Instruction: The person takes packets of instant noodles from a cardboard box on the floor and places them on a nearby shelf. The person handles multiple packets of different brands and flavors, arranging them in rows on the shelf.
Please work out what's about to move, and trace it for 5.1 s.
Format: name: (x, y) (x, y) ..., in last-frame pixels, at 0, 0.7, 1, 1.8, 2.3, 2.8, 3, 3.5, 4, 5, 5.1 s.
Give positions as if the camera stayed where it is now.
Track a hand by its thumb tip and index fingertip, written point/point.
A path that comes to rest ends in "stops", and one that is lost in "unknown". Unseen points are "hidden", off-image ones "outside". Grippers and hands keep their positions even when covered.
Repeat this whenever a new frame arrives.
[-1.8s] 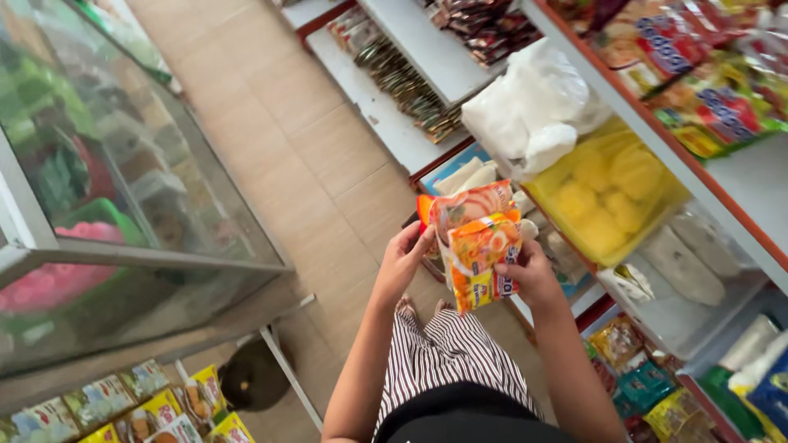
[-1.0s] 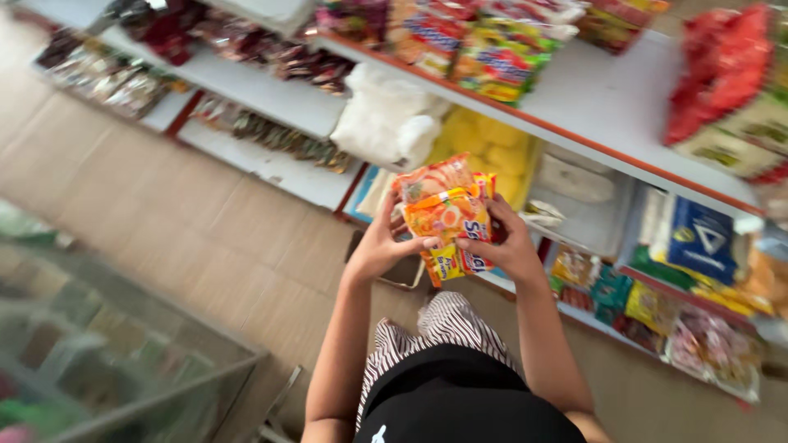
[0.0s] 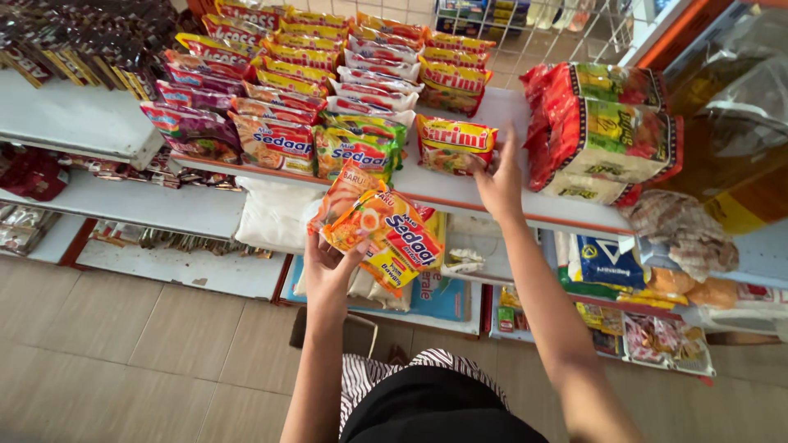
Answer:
yellow Sarimi noodle packet: (454, 145) (439, 102) (428, 94) stops
orange-yellow Mie Sedaap Ayam Bawang packet: (388, 236) (350, 233) (347, 225) (397, 218) (407, 204) (459, 129) (436, 124) (431, 116) (432, 105) stops
red and cream Mie Sedaap noodle packet: (353, 199) (318, 198) (320, 184) (371, 176) (366, 170) (340, 184) (325, 186) (336, 196) (354, 203) (438, 141) (433, 130)
left hand: (364, 245)/(335, 209) (332, 240)/(303, 205) (330, 229)/(302, 196) (387, 229)/(357, 188) (358, 213)/(359, 200) (315, 216)/(307, 200) (297, 216)/(293, 201) (302, 223)/(302, 210) (315, 229)/(318, 215) (359, 230)/(367, 203) (359, 229)/(368, 205)
right hand: (465, 157)/(506, 124) (458, 110)/(477, 94) (445, 124)/(467, 95) (427, 230)/(439, 164) (443, 219)/(447, 196) (473, 134)/(495, 116) (453, 125)/(465, 104) (447, 115)/(458, 92) (440, 104)/(464, 70) (440, 146)/(444, 115) (437, 138)/(440, 108)

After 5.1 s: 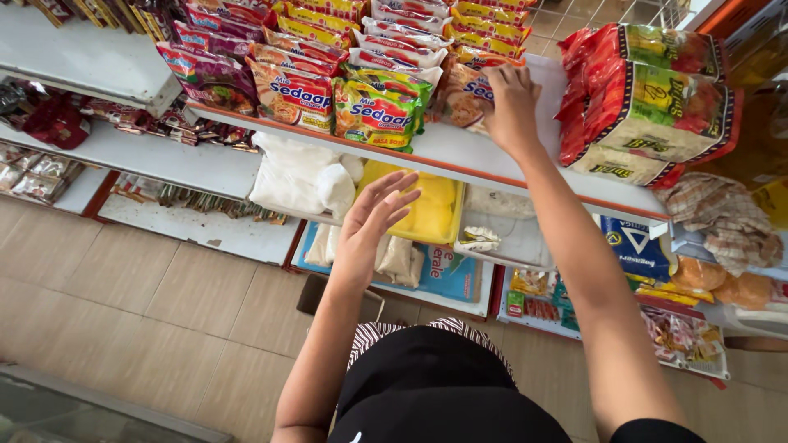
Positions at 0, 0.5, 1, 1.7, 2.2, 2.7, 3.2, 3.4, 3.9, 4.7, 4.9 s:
red and cream Mie Sedaap noodle packet: (473, 97) (468, 91) (466, 86) (436, 111) hidden hidden hidden hidden hidden hidden hidden
Mi Goreng cardboard box: (337, 302) (337, 302) (337, 302) (337, 302) (337, 302) (337, 302) (334, 299) (340, 317) (372, 296) (524, 418) outside
left hand: (389, 199)/(400, 174) (385, 205)/(400, 187) (384, 211)/(398, 196) (303, 268)/(309, 254) (294, 332)/(281, 318) (307, 344)/(292, 338) (310, 362)/(298, 355) (306, 352)/(291, 340) (366, 326)/(366, 295) outside/(507, 442) outside
right hand: (477, 106)/(483, 73) (472, 98)/(478, 58) (480, 101)/(472, 58) (428, 174)/(441, 149) (350, 310)/(343, 284) (376, 337)/(359, 330) (352, 318)/(347, 313) (353, 323)/(343, 321) (389, 330)/(376, 297) outside outside

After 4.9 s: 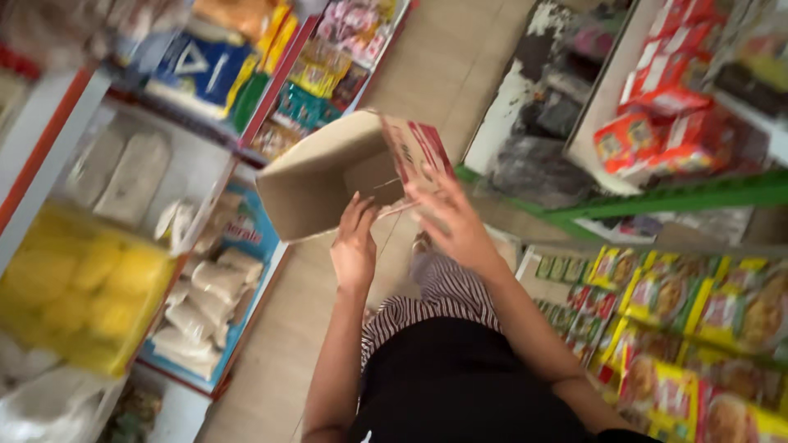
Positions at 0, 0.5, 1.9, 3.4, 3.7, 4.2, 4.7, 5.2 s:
Mi Goreng cardboard box: (351, 175) (469, 15) outside outside outside outside outside outside
left hand: (364, 225)/(376, 207) (473, 66)/(492, 44) outside outside outside outside outside outside
right hand: (418, 215)/(412, 186) (539, 63)/(529, 46) outside outside outside outside outside outside

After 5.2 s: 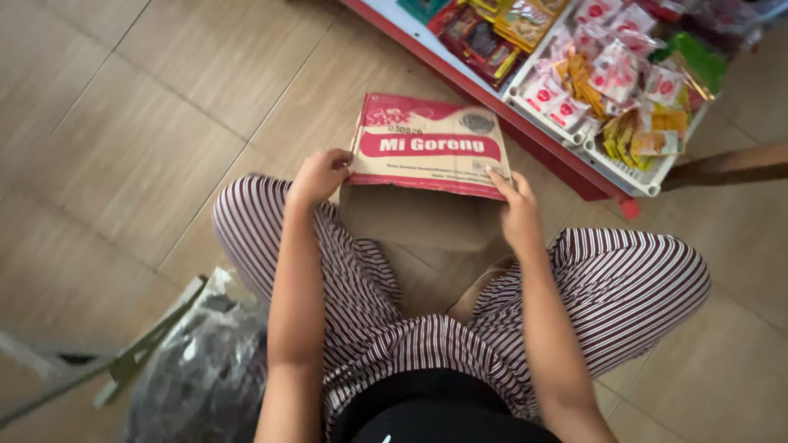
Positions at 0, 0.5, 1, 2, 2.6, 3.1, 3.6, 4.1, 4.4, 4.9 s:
Mi Goreng cardboard box: (427, 166) (435, 178) (443, 184) (396, 160) (392, 153) (387, 173) (405, 320) stops
white plastic basket of yellow and green sachets: (659, 117) (659, 117) (659, 117) (659, 117) (659, 117) (659, 117) (659, 117) (659, 117) (659, 117) (678, 276)
left hand: (351, 169)/(351, 156) (418, 173)/(376, 155) (411, 186)/(361, 167) (350, 152)/(322, 140) (375, 154)/(338, 123) (375, 168)/(349, 135) (420, 253)/(432, 205) (408, 259)/(405, 218) (430, 260)/(430, 220) (434, 260)/(438, 219)
right hand: (510, 209)/(490, 169) (491, 209)/(495, 174) (485, 195)/(517, 182) (433, 162)/(467, 128) (420, 159)/(447, 128) (408, 173)/(426, 148) (471, 182)/(487, 161) (447, 218)/(451, 206) (446, 228)/(451, 211) (514, 249)/(530, 243)

